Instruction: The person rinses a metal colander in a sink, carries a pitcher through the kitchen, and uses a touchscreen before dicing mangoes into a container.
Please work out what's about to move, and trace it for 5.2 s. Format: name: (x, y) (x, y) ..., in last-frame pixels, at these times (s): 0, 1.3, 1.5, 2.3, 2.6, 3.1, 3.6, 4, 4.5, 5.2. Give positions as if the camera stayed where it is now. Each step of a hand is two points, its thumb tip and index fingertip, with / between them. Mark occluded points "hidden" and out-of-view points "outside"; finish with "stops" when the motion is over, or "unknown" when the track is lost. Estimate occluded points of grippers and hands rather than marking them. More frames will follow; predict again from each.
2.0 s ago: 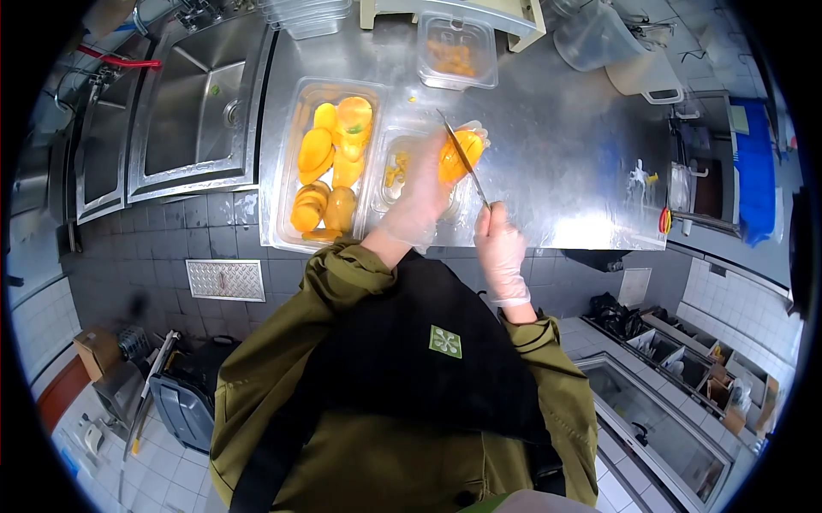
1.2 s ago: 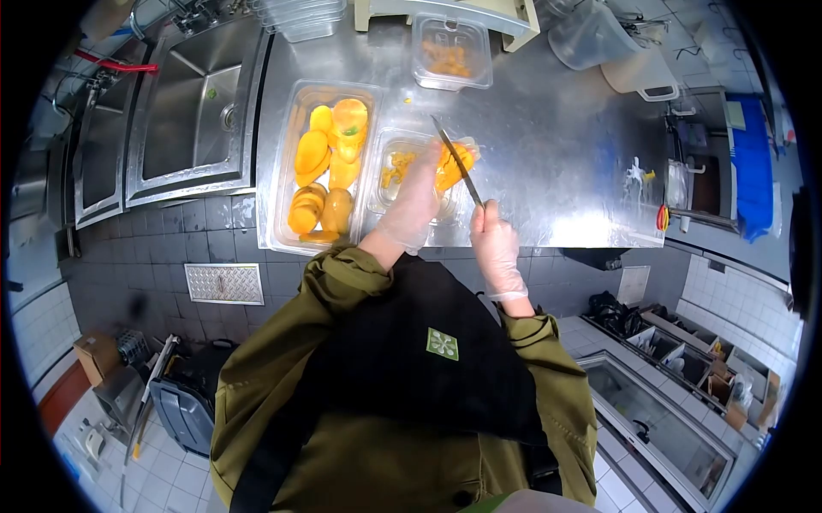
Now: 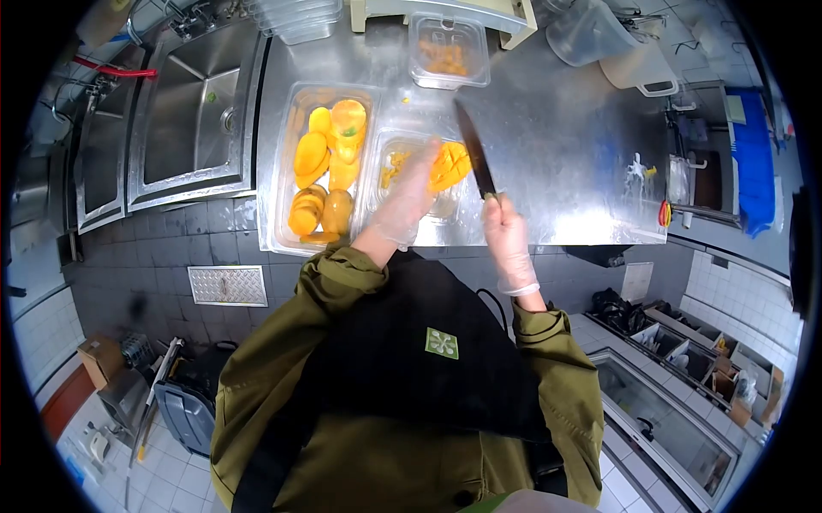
kitchen knife with black handle: (480, 168) (464, 164) (451, 199) (443, 182) (438, 183) (429, 184) (416, 171) (421, 174) (428, 168) (437, 169)
scored mango half: (448, 167) (423, 168) (428, 164) (431, 164) (427, 164) (425, 164) (423, 168) (420, 167) (424, 173) (424, 176)
left hand: (433, 138)/(450, 143) (416, 177)/(420, 177) (421, 173)/(424, 175) (436, 178)/(436, 171) (434, 177)/(434, 167) (422, 180)/(422, 175) (420, 185)/(414, 191) (414, 174)/(412, 175) stops
right hand: (486, 201)/(488, 200) (485, 189)/(460, 203) (473, 209)/(462, 233) (467, 210)/(462, 227) (458, 209)/(463, 211) (448, 205)/(447, 208) (429, 191)/(439, 201) (433, 193)/(441, 204) (441, 186)/(445, 200) (450, 195)/(453, 200)

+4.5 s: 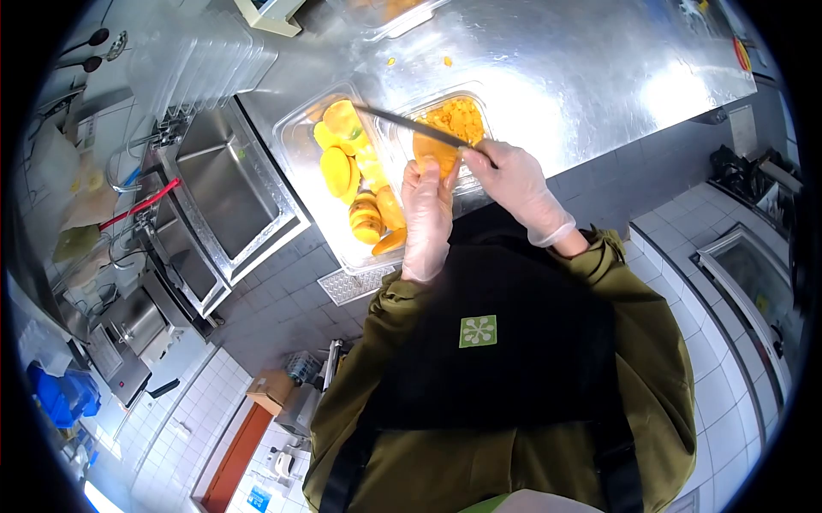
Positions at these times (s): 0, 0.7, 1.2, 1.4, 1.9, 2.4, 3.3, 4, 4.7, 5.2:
kitchen knife with black handle: (441, 136) (451, 132) (442, 149) (441, 129) (451, 130) (441, 160) (441, 128) (441, 110) (469, 107) (454, 155)
left hand: (432, 160)/(435, 162) (429, 160)/(432, 160) (451, 170)/(452, 175) (448, 170)/(448, 178) (425, 166)/(433, 163) (426, 154)/(430, 150) (438, 160)/(442, 163) (430, 158)/(426, 142) (430, 159)/(444, 153) (424, 151)/(426, 147)
right hand: (465, 152)/(482, 160) (481, 156)/(491, 155) (465, 162)/(489, 163) (468, 154)/(489, 156) (485, 155)/(493, 159) (475, 181)/(484, 175) (469, 155)/(487, 159) (456, 147)/(454, 141) (471, 142)/(463, 148) (490, 176)/(493, 170)

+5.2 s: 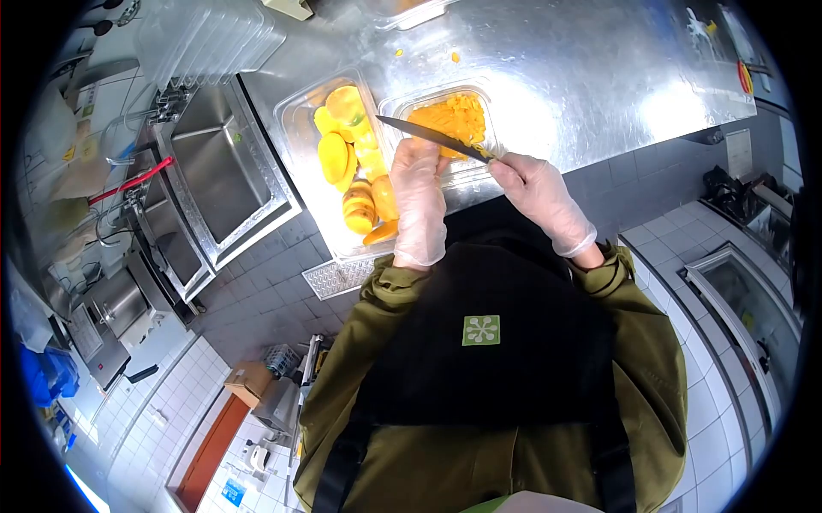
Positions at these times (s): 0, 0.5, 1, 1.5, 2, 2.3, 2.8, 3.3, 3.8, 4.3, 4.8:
kitchen knife with black handle: (457, 146) (449, 138) (461, 127) (449, 128) (449, 145) (444, 151) (443, 139) (449, 149) (448, 147) (459, 128) (489, 150)
scored mango half: (433, 132) (433, 141) (444, 145) (441, 148) (431, 150) (433, 145) (433, 147) (447, 163) (442, 163) (414, 155) (343, 98)
left hand: (428, 140)/(430, 135) (439, 148)/(437, 143) (448, 155)/(444, 137) (445, 158)/(441, 144) (432, 156)/(432, 146) (431, 155)/(430, 143) (437, 156)/(436, 142) (440, 160)/(444, 149) (434, 153)/(438, 153) (397, 153)/(399, 157) (386, 133)/(384, 133)
right hand: (492, 169)/(495, 164) (479, 158)/(496, 159) (490, 157)/(499, 158) (474, 154)/(495, 160) (480, 165)/(492, 166) (473, 169)/(488, 165) (465, 158)/(486, 162) (483, 162)/(491, 162) (472, 163)/(493, 167) (488, 154)/(505, 162) (501, 168)/(525, 172)

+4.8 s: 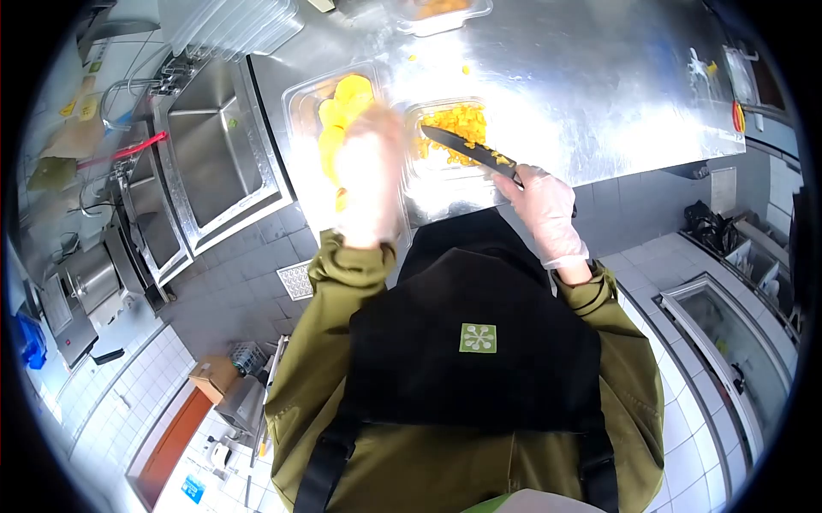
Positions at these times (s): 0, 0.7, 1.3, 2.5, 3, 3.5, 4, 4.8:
kitchen knife with black handle: (491, 159) (540, 173) (539, 165) (509, 171) (488, 164) (513, 190) (486, 178) (499, 192)
smooth oval mango half: (329, 149) (329, 149) (329, 149) (417, 117) (445, 122) (430, 122) (433, 117) (429, 112)
left hand: (397, 129)/(393, 130) (462, 154)/(460, 137) (379, 142)/(377, 131) (368, 108)/(398, 76) (394, 96)/(446, 85) (378, 96)/(433, 88) (384, 91)/(437, 81) (379, 89)/(430, 71)
right hand: (501, 177)/(522, 184) (563, 200)/(575, 191) (561, 201)/(572, 191) (548, 214)/(533, 168) (545, 226)/(511, 174) (564, 253)/(535, 199) (542, 247)/(508, 192) (551, 250)/(518, 197)

